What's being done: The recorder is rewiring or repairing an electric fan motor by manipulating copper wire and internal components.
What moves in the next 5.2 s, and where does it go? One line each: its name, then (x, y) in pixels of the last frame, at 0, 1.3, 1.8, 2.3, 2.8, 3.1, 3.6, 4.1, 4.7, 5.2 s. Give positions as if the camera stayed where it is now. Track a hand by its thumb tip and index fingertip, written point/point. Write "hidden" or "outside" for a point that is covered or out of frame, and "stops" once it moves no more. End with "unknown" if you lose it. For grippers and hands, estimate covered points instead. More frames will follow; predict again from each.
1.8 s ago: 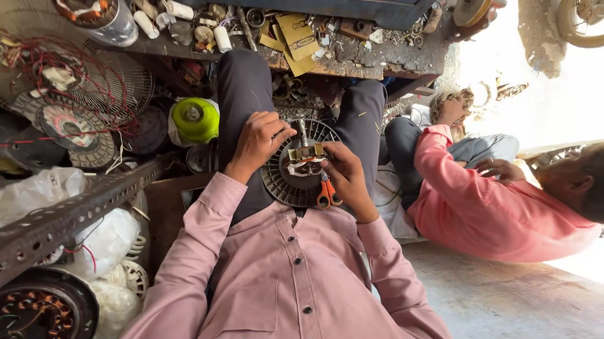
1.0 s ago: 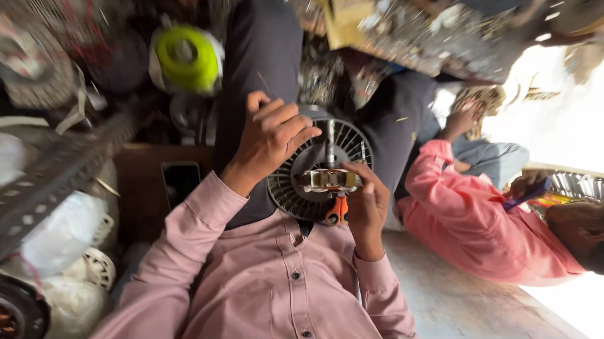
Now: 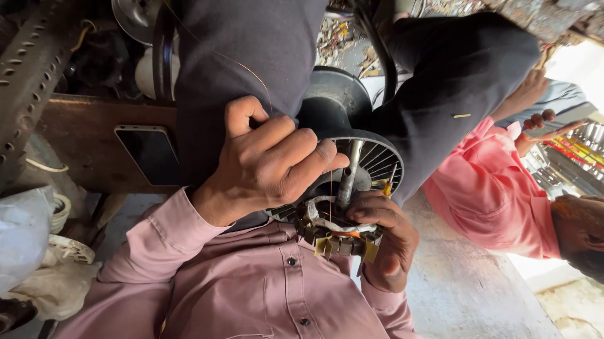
fan motor stator with metal shaft: (342, 235) (328, 210) (334, 217) (340, 227) (346, 265) (341, 268) (341, 268) (347, 270) (342, 297) (342, 297)
thin copper wire: (265, 89) (267, 73) (267, 71) (277, 76) (271, 105) (273, 130) (278, 124) (286, 118) (287, 121) (351, 253)
left hand: (344, 154)/(325, 145) (340, 130)/(313, 139) (344, 133)/(320, 130) (346, 138)/(321, 140) (353, 180)/(321, 182) (352, 192)/(321, 191) (356, 187)/(322, 184) (365, 189)/(324, 185) (371, 193)/(334, 188) (379, 283)/(345, 264)
right hand: (392, 267)/(359, 217) (399, 167)/(450, 158) (355, 205)/(358, 206) (398, 254)/(388, 212) (345, 305)/(397, 247) (339, 280)/(375, 260) (342, 281)/(369, 258) (354, 270)/(364, 284) outside (366, 232)/(363, 222)

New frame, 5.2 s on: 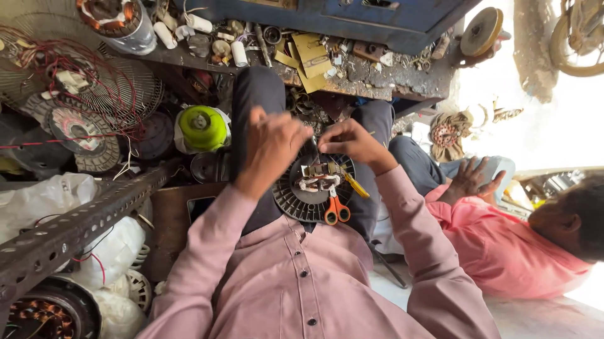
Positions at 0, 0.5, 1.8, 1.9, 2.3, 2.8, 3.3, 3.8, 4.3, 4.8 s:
thin copper wire: (314, 151) (319, 162) (306, 152) (306, 153) (310, 148) (249, 159) (256, 151) (263, 144) (236, 136) hidden
left hand: (313, 128)/(301, 134) (320, 211)/(325, 188) (315, 112)/(306, 115) (311, 109)/(301, 111) (318, 118)/(306, 122) (309, 209)/(308, 198) (307, 133)/(298, 131) (330, 186)/(330, 187) (302, 183)/(299, 185) (329, 123)/(321, 122)
right hand: (322, 150)/(320, 148) (321, 158)/(319, 154) (312, 148)/(304, 142) (309, 149)/(304, 149) (316, 151)/(312, 148) (329, 172)/(328, 172) (335, 167)/(345, 167) (321, 155)/(318, 151) (320, 201)/(316, 187) (313, 141)/(318, 139)

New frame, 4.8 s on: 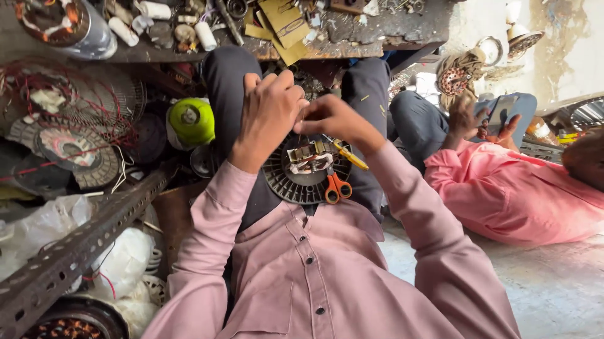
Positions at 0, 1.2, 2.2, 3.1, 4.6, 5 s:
thin copper wire: hidden hidden (232, 143) (236, 106) (234, 65) (244, 158)
left hand: (308, 104)/(299, 104) (277, 116)/(272, 115) (298, 183)/(297, 182) (317, 136)/(315, 137) (310, 96)/(302, 101) (307, 193)/(310, 177)
right hand: (300, 124)/(305, 121) (311, 147)/(325, 150) (318, 175)/(310, 164) (313, 140)/(309, 135) (312, 127)/(313, 127) (328, 134)/(330, 132)

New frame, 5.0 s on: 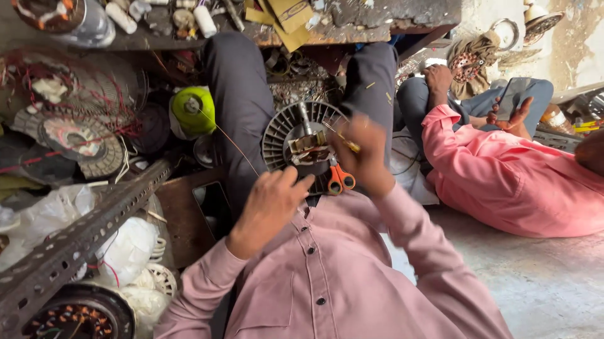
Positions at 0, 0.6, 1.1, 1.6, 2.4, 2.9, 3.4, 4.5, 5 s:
thin copper wire: (243, 155) (249, 135) (254, 119) (232, 122) (247, 145) (255, 158) hidden (232, 133) (234, 138)
left hand: (307, 194)/(310, 178) (309, 101)/(301, 99) (337, 164)/(328, 165) (293, 154)/(290, 149) (319, 148)/(309, 151) (319, 193)/(320, 170) (292, 108)/(285, 106) (301, 175)/(298, 171) (285, 117)/(281, 119)
right hand: (332, 133)/(334, 133) (327, 122)/(332, 115) (322, 132)/(318, 129) (320, 174)/(315, 161) (316, 137)/(313, 131) (337, 138)/(336, 129) (326, 169)/(326, 159) (325, 182)/(313, 166) (322, 173)/(316, 151)

